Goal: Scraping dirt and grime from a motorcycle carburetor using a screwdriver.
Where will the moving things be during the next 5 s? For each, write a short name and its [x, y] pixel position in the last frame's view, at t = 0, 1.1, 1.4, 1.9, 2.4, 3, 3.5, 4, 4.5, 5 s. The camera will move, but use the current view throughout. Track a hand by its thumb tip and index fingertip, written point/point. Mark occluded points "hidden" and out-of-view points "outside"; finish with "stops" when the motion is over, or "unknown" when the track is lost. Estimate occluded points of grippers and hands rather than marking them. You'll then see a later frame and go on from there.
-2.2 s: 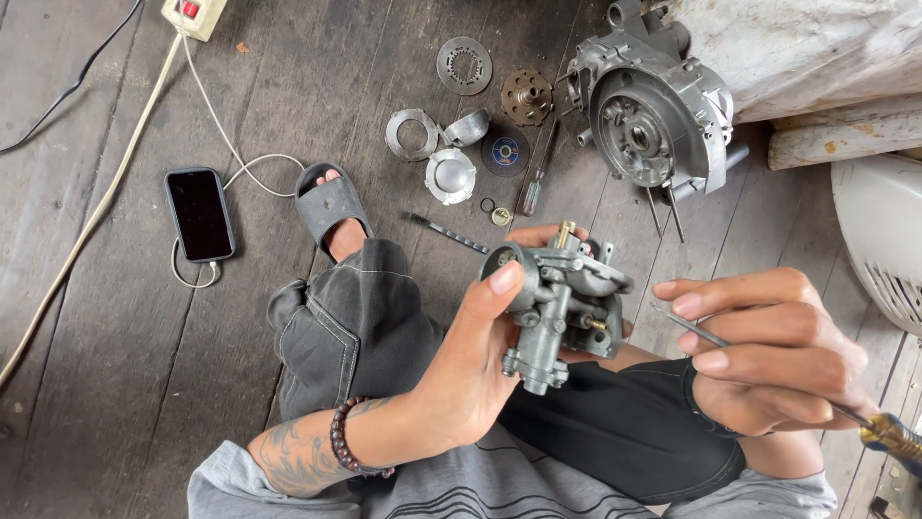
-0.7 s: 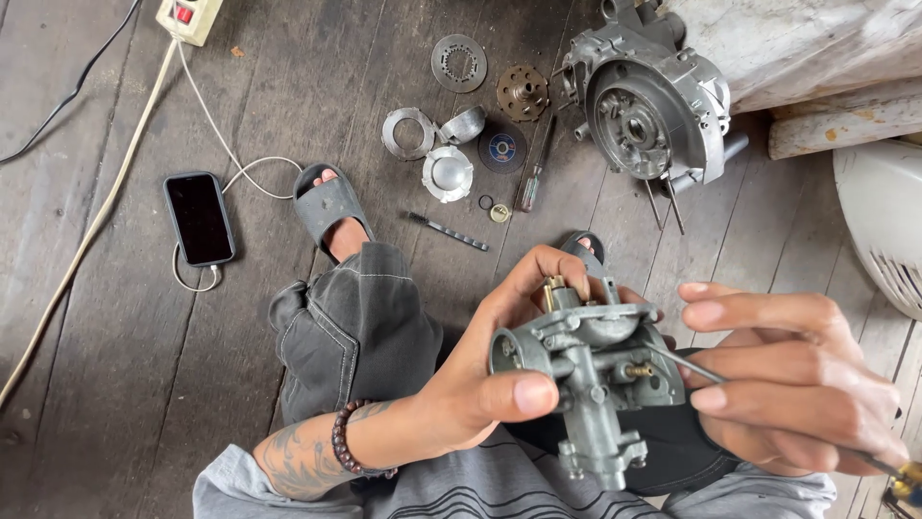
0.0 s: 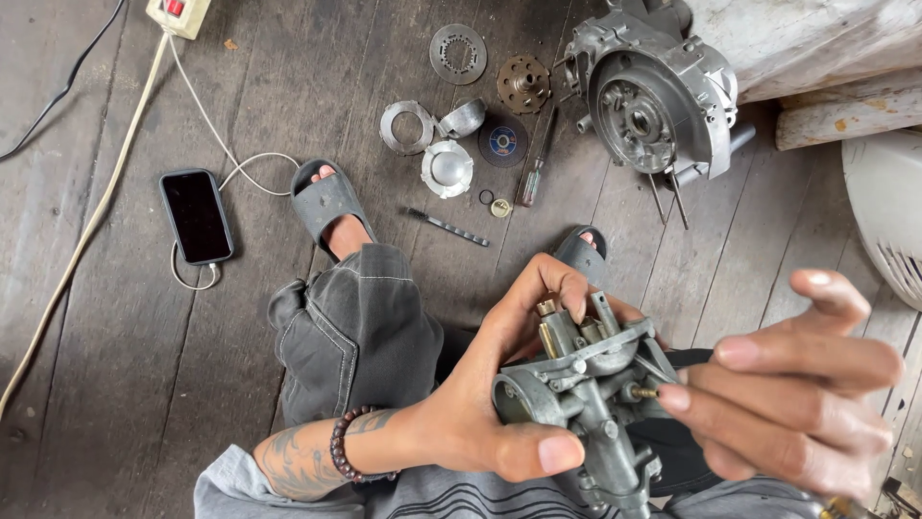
blue-handled screwdriver: [792, 479] [797, 470] [788, 469] [709, 445] [677, 458] [816, 477] [772, 479] [849, 475] [794, 403] [750, 394]
left hand: [570, 456]/[579, 319] [551, 436]/[584, 297] [550, 439]/[621, 297] [554, 442]/[611, 305] [558, 444]/[609, 312] [546, 439]/[616, 314] [546, 441]/[616, 322] [553, 434]/[620, 317] [581, 445]/[626, 323] [595, 432]/[621, 311]
right hand: [692, 440]/[678, 414] [699, 430]/[697, 406] [701, 433]/[701, 403] [658, 438]/[662, 401] [618, 436]/[647, 404] [703, 425]/[708, 409] [688, 453]/[725, 433] [790, 434]/[785, 412] [643, 371]/[659, 333] [646, 328]/[657, 325]

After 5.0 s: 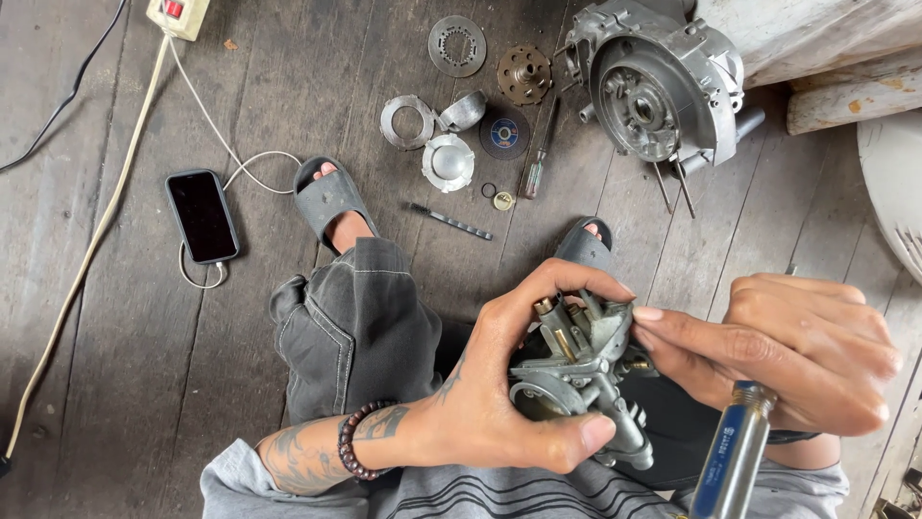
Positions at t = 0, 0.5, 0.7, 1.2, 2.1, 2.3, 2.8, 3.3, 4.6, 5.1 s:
gray metal carburetor: [588, 378] [592, 380] [591, 376] [569, 387] [569, 396] [565, 395] [560, 400] [555, 398] [554, 381] [548, 363]
blue-handled screwdriver: [753, 386] [765, 339] [796, 345] [844, 308] [840, 397] [783, 437] [821, 443] [803, 441] [782, 423] [767, 425]
left hand: [590, 427]/[617, 303] [598, 432]/[622, 304] [596, 422]/[625, 302] [519, 371]/[632, 313] [523, 380]/[632, 323] [515, 377]/[625, 323] [506, 385]/[624, 326] [492, 373]/[612, 326] [493, 358]/[610, 313] [494, 341]/[603, 296]
right hand: [646, 320]/[657, 316] [651, 347]/[660, 326] [670, 354]/[685, 342] [807, 287]/[730, 253] [759, 360]/[760, 353] [701, 398]/[706, 393] [746, 459]/[712, 393] [755, 451]/[704, 395] [678, 406]/[656, 363] [657, 399]/[642, 342]

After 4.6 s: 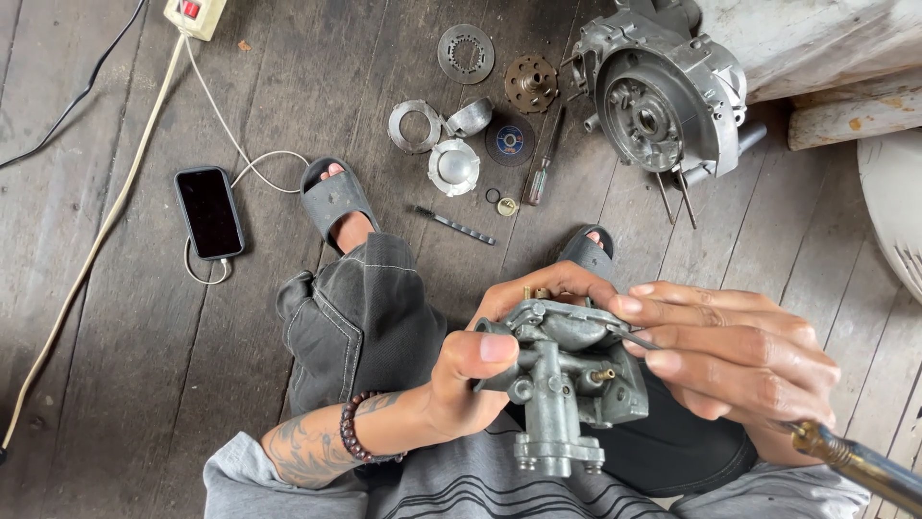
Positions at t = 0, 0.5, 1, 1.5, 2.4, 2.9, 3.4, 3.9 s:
blue-handled screwdriver: [785, 425] [769, 427] [818, 423] [768, 460] [827, 439] [831, 444] [799, 458] [776, 455]
left hand: [502, 352]/[616, 313] [502, 336]/[609, 296] [506, 350]/[614, 316] [506, 356]/[611, 315] [536, 402]/[614, 328] [526, 390]/[612, 333] [511, 379]/[613, 339] [506, 384]/[606, 329]
right hand: [681, 407]/[660, 365] [661, 400]/[646, 344] [701, 420]/[702, 371] [658, 420]/[677, 377] [676, 380]/[690, 381] [685, 394]/[684, 370] [687, 427]/[683, 401] [672, 413]/[705, 392]

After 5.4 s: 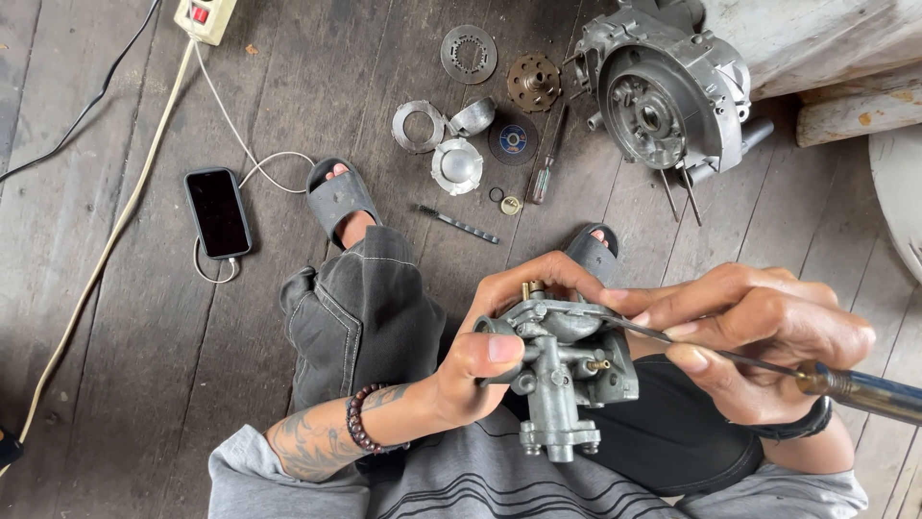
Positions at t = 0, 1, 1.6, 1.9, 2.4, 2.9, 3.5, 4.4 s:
gray metal carburetor: [558, 368] [560, 368] [561, 371] [559, 367] [564, 371] [568, 384] [568, 386] [572, 372]
blue-handled screwdriver: [785, 371] [759, 424] [764, 389] [769, 387] [769, 396] [803, 387] [800, 394] [803, 414]
left hand: [512, 355]/[600, 311] [512, 378]/[607, 305] [512, 380]/[603, 304] [511, 364]/[599, 303] [523, 372]/[599, 312] [522, 374]/[612, 329] [524, 381]/[612, 334] [554, 394]/[611, 303]
right hand: [672, 352]/[701, 355] [655, 383]/[694, 377] [672, 365]/[695, 360] [671, 357]/[692, 348] [659, 363]/[691, 368] [690, 373]/[715, 367] [684, 380]/[709, 374] [628, 344]/[647, 332]

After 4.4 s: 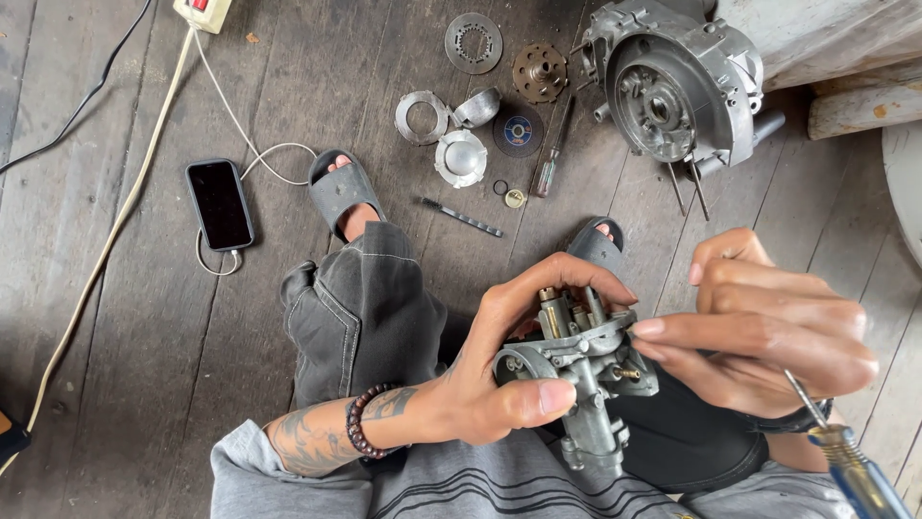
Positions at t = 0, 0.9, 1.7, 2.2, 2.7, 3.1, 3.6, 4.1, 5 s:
gray metal carburetor: [579, 372] [581, 369] [571, 318] [576, 329] [570, 311] [573, 319] [577, 327] stops
blue-handled screwdriver: [818, 418] [813, 409] [800, 335] [807, 323] [744, 337] [767, 337] [828, 383] [775, 388] [749, 368]
left hand: [560, 396]/[620, 302] [560, 392]/[621, 293] [533, 315]/[596, 246] [561, 344]/[606, 251] [542, 327]/[588, 237] [570, 359]/[591, 242] [571, 371]/[601, 244] [561, 380]/[604, 252] [565, 371]/[603, 249]
right hand: [636, 344]/[656, 331] [671, 302]/[683, 305] [762, 303]/[740, 288] [783, 291]/[710, 279] [687, 307]/[659, 286] [707, 286]/[657, 281] [773, 382]/[709, 336] [659, 356]/[635, 322] [625, 347]/[615, 318]

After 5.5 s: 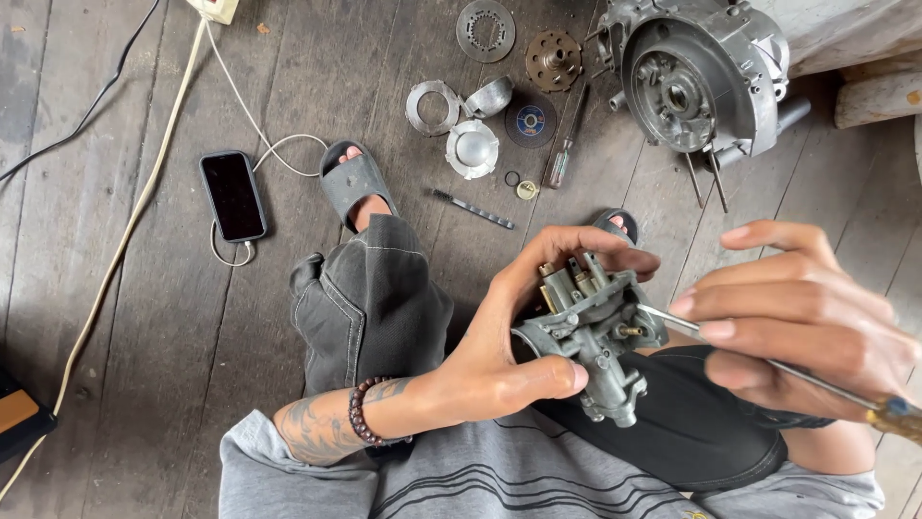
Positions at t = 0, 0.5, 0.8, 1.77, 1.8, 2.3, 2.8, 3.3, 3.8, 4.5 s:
gray metal carburetor: [591, 332] [589, 327] [597, 342] [611, 379] [612, 379] [582, 342] [563, 330] [555, 339] [544, 342] [553, 349]
blue-handled screwdriver: [850, 396] [810, 376] [843, 344] [847, 308] [843, 301] [901, 241] [823, 337] [832, 345] [836, 355] [843, 361]
left hand: [580, 379]/[616, 245] [584, 372]/[607, 251] [579, 379]/[624, 265] [585, 405]/[657, 310] [586, 405]/[657, 311] [551, 356]/[635, 253] [531, 328]/[604, 245] [518, 329]/[604, 255] [507, 312]/[600, 269] [522, 305]/[609, 278]
right hand: [710, 372]/[709, 337] [662, 328]/[672, 298] [682, 321]/[694, 308] [719, 341]/[714, 339] [717, 340]/[712, 340] [810, 303]/[740, 311] [668, 332]/[659, 318] [686, 349]/[655, 333] [682, 354]/[645, 341] [683, 358]/[644, 353]

